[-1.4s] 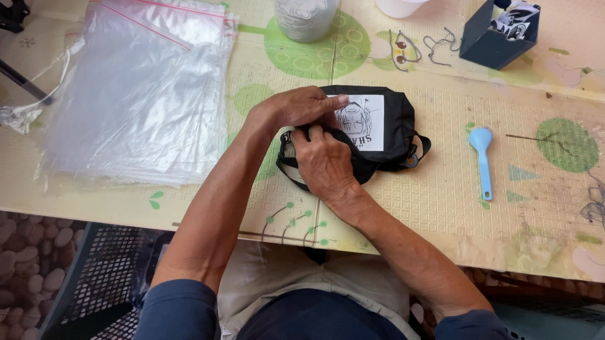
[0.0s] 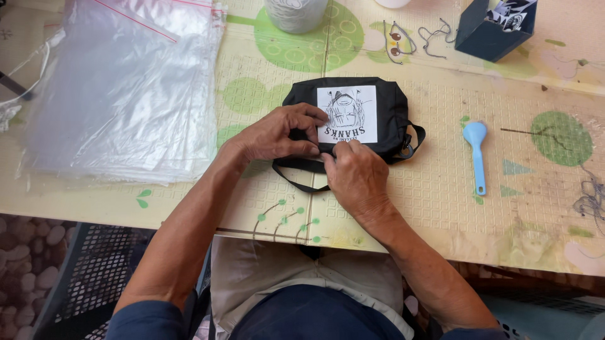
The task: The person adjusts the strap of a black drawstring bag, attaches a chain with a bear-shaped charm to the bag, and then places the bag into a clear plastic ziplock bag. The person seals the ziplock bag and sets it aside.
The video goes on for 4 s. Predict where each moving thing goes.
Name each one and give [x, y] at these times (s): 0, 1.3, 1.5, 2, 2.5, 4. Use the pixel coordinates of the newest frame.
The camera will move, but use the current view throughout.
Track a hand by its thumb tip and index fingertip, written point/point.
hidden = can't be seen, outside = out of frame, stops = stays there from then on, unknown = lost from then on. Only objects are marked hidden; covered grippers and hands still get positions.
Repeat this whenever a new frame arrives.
left hand: [318, 153]/[318, 146] [332, 153]/[335, 154] [328, 142]/[329, 149] [352, 170]/[351, 162] [359, 155]/[359, 160] [376, 157]/[378, 159]
right hand: [326, 156]/[336, 156] [361, 173]/[362, 169] [379, 162]/[385, 165] [384, 155]/[383, 157] [384, 148]/[381, 139] [396, 148]/[391, 136]

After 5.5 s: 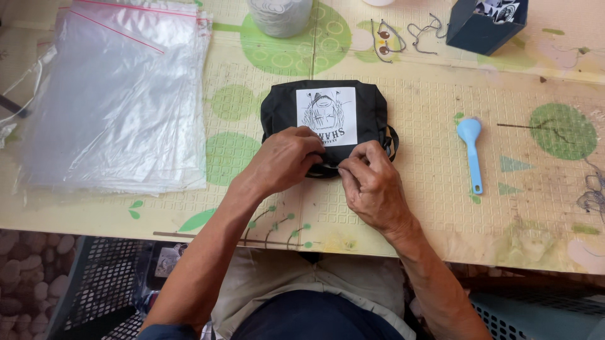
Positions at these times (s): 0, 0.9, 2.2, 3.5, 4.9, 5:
black bag with white printed patch: [324, 124] [323, 124] [321, 125] [320, 126] [332, 136] [332, 137]
left hand: [319, 157]/[319, 159] [319, 159]/[315, 158] [334, 153]/[332, 153] [336, 156]/[338, 155] [364, 159]/[357, 113] [365, 160]/[356, 112]
right hand: [342, 166]/[342, 167] [334, 160]/[337, 162] [353, 166]/[356, 168] [350, 160]/[360, 165] [353, 152]/[356, 120] [352, 152]/[355, 121]

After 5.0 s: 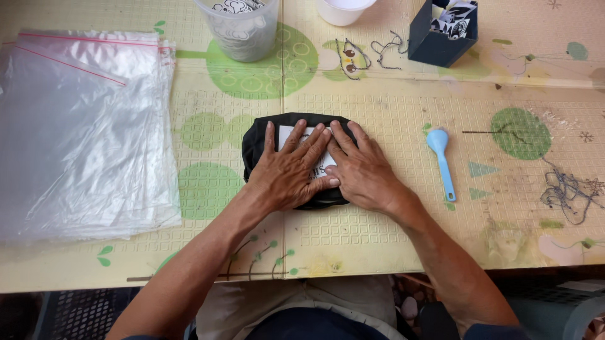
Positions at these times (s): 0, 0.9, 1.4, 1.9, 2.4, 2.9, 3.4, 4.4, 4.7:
short metal ball chain: [340, 63] [340, 63] [338, 56] [336, 111] [331, 109] [329, 111] [325, 112] [387, 192] [371, 196]
left hand: [340, 181]/[328, 133] [337, 181]/[329, 131] [341, 182]/[328, 132] [328, 113]/[329, 100] [329, 115]/[324, 103] [329, 114]/[323, 101] [324, 114]/[318, 103] [347, 199]/[350, 190] [343, 188]/[346, 179]
right hand: [328, 172]/[328, 141] [351, 68]/[350, 66] [346, 65]/[346, 66] [339, 108]/[342, 114] [329, 114]/[331, 118] [325, 114]/[328, 120] [327, 116]/[324, 111] [382, 189]/[383, 189] [369, 190]/[370, 193]

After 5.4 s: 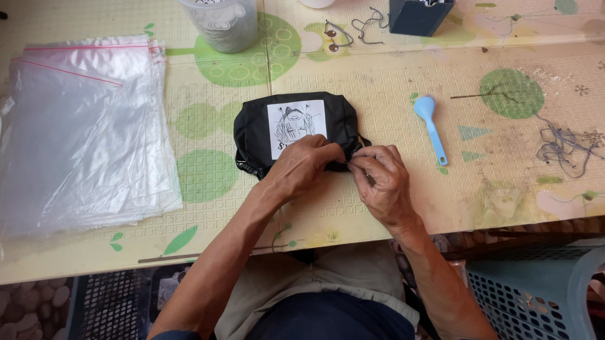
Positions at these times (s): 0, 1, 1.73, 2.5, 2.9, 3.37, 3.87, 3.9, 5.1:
short metal ball chain: [352, 164] [354, 161] [340, 163] [339, 162] [338, 162] [342, 160] stops
right hand: [352, 161]/[351, 166] [354, 159]/[353, 162] [340, 161]/[340, 166] [339, 160]/[339, 165] [339, 160]/[340, 165] [344, 160]/[344, 163] stops

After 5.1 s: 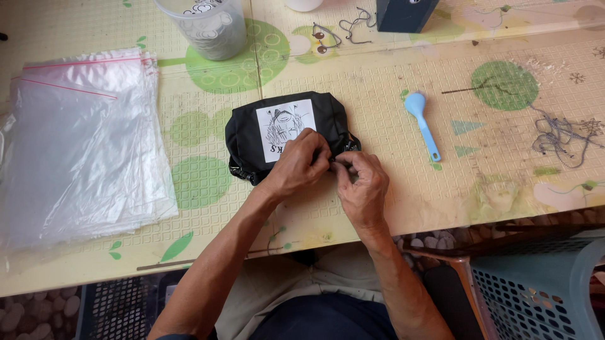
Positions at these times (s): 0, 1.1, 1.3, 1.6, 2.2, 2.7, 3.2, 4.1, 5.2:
left hand: [328, 155]/[327, 154] [332, 158]/[326, 157] [330, 155]/[325, 154] [329, 152]/[325, 154] [329, 153]/[326, 155] [327, 151]/[324, 155] [328, 150]/[326, 156] outside outside

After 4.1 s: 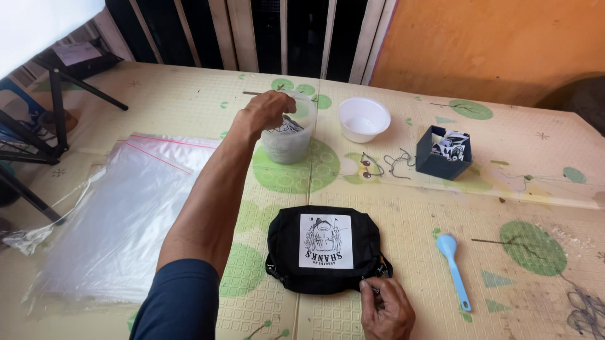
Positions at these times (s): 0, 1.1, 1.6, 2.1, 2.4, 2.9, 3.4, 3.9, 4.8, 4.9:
bear-shaped skull charm tag: hidden [299, 95] [341, 250] [351, 287] [346, 285] [349, 286] [354, 294] [354, 281] [361, 290] [361, 290]
left hand: [269, 114]/[292, 111] [282, 87]/[292, 79] [319, 254]/[337, 241] [346, 277]/[338, 244] [341, 273]/[350, 272] [349, 286]/[349, 275] [369, 318]/[357, 288] [350, 284]/[356, 284] [361, 302]/[366, 292] [360, 305]/[368, 292]

